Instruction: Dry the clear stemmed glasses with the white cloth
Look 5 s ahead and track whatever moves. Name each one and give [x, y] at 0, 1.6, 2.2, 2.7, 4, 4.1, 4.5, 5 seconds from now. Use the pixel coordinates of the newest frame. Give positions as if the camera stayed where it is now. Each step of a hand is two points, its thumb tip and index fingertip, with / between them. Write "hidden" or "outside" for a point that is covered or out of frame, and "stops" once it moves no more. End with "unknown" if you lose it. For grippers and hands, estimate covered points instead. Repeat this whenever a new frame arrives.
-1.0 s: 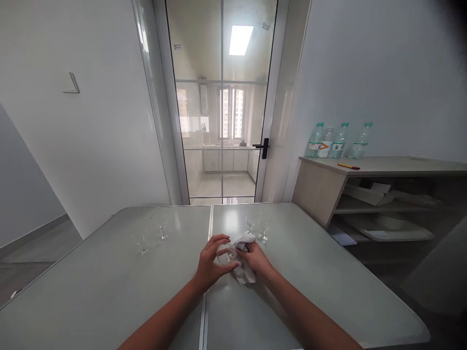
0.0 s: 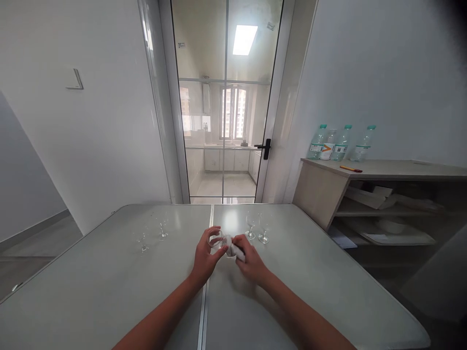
white cloth: [235, 250] [271, 263] [274, 261] [275, 270] [241, 275] [241, 277] [240, 263] [233, 242]
clear stemmed glass: [221, 246] [264, 241] stops
clear stemmed glass: [163, 227] [163, 227] [163, 227] [164, 226] [207, 240] [208, 240] [220, 241] [223, 247]
left hand: [226, 245]/[220, 232] [223, 240]/[222, 237] [221, 237]/[221, 239] [178, 224]/[165, 213] [197, 222]/[199, 224] [204, 226]/[203, 223] [224, 248]/[223, 230] [229, 256]/[231, 235]
right hand: [240, 260]/[231, 246] [263, 247]/[263, 243] [265, 244]/[268, 239] [263, 254]/[267, 253] [244, 269]/[230, 260] [241, 264]/[230, 263] [239, 251]/[239, 255] [235, 254]/[234, 243]

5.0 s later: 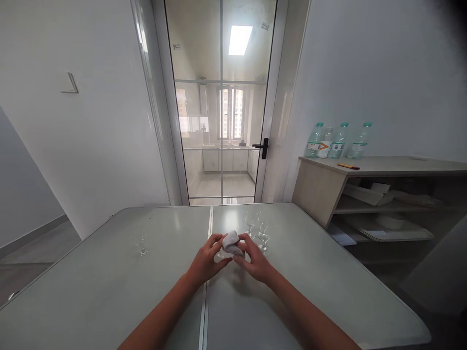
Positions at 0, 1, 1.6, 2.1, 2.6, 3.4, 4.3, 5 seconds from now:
white cloth: [232, 243] [241, 237] [237, 249] [237, 245] [245, 246] [248, 249] [235, 242] [254, 277]
clear stemmed glass: [222, 249] [228, 245] [230, 250] [230, 249] [233, 247] [235, 250] [222, 247] [236, 260]
left hand: [228, 257]/[230, 236] [228, 256]/[225, 239] [233, 260]/[228, 248] [234, 262]/[229, 248] [233, 260]/[227, 246] [234, 261]/[227, 245] [222, 238]/[212, 242] [231, 258]/[224, 259]
right hand: [235, 255]/[233, 244] [244, 242]/[244, 239] [242, 251]/[233, 238] [244, 247]/[235, 233] [249, 237]/[243, 231] [254, 233]/[251, 227] [236, 253]/[231, 230] [244, 239]/[230, 252]

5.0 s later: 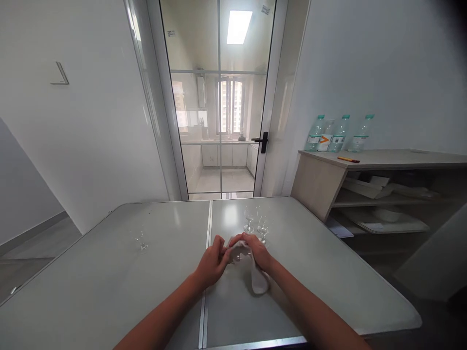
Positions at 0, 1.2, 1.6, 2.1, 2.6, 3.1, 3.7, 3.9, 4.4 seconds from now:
white cloth: [252, 269] [249, 281] [238, 285] [233, 288] [234, 286] [228, 287] [235, 285] [238, 281] [247, 284]
clear stemmed glass: [235, 253] [224, 242] [221, 239] [223, 240] [216, 240] [215, 238] [216, 242] [220, 240] [215, 239]
left hand: [230, 251]/[223, 252] [222, 237]/[222, 229] [219, 237]/[219, 226] [223, 242]/[221, 227] [216, 236]/[215, 224] [215, 238]/[214, 222] [219, 243]/[211, 223] [224, 246]/[216, 226] [222, 240]/[212, 222]
right hand: [242, 233]/[229, 245] [230, 245]/[224, 257] [227, 247]/[222, 253] [227, 247]/[219, 247] [228, 256]/[224, 240] [224, 254]/[231, 255] [224, 253]/[224, 255] [225, 251]/[224, 249] [227, 247]/[240, 258]

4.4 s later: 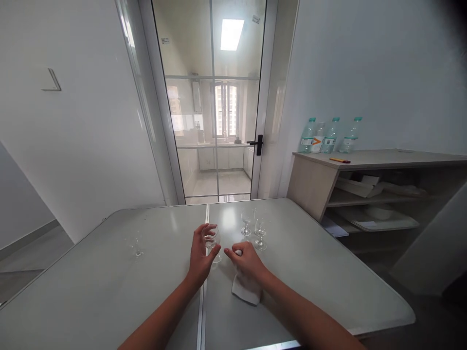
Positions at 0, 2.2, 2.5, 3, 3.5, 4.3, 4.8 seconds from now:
white cloth: [246, 289] [243, 290] [249, 297] [262, 295] [274, 284] [261, 283] [243, 272]
clear stemmed glass: [213, 243] [250, 235] stops
clear stemmed glass: [136, 247] [136, 247] [136, 247] [136, 247] [136, 245] [150, 230] [216, 237]
left hand: [220, 244]/[209, 226] [215, 238]/[215, 240] [200, 230]/[200, 233] [122, 223]/[104, 224] [145, 231]/[130, 232] [164, 220]/[145, 214] [217, 242]/[220, 225]
right hand: [225, 251]/[238, 261] [235, 256]/[235, 255] [230, 263]/[231, 265] [238, 265]/[244, 269] [252, 252]/[258, 256] [238, 269]/[235, 258] [233, 245]/[228, 247]

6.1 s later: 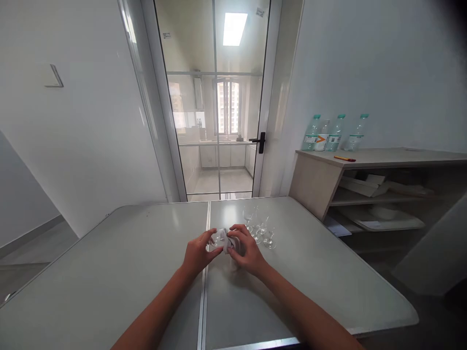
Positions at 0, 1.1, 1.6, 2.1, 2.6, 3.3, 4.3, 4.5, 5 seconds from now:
white cloth: [228, 243] [233, 242] [223, 239] [224, 243] [240, 254] [229, 255] [233, 245] [233, 248] [236, 245]
clear stemmed glass: [217, 240] [216, 239] [214, 238] [217, 241] [219, 242] [219, 250] [222, 245] [224, 248] [224, 244]
left hand: [220, 244]/[217, 230] [220, 244]/[220, 231] [215, 241]/[217, 229] [216, 242]/[222, 232] [217, 243]/[224, 235] [223, 261]/[224, 239] [224, 254]/[224, 238] stops
right hand: [230, 249]/[227, 237] [235, 239]/[229, 232] [229, 251]/[220, 235] [232, 249]/[221, 239] [234, 247]/[226, 242] [231, 259]/[222, 257] [233, 250]/[231, 250] [236, 256]/[236, 255] [234, 249]/[231, 247]

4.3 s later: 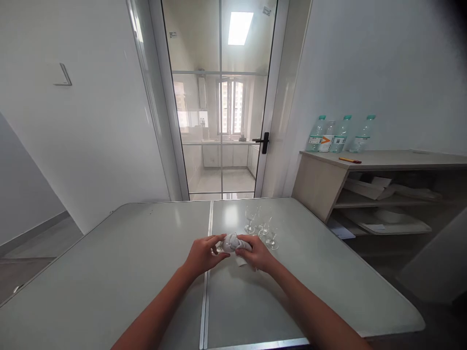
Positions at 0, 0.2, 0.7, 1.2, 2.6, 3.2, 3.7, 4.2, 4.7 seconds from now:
white cloth: [236, 246] [236, 249] [239, 246] [242, 241] [241, 238] [227, 239] [229, 237] [242, 246] [228, 237]
clear stemmed glass: [225, 245] [227, 249] [227, 245] [229, 241] [229, 239] [226, 241] [226, 240] [230, 231] [227, 234]
left hand: [227, 255]/[227, 238] [230, 259]/[230, 242] [230, 256]/[228, 240] [230, 250]/[229, 246] [219, 241]/[221, 250] [218, 245]/[219, 248] [224, 248]/[222, 247] [221, 239]/[221, 240] [224, 243]/[223, 248]
right hand: [236, 251]/[234, 251] [239, 256]/[239, 256] [237, 250]/[234, 248] [240, 245]/[236, 240] [244, 242]/[239, 233] [241, 246]/[227, 235] [243, 245]/[231, 235] [241, 236]/[236, 234] [240, 247]/[227, 239]

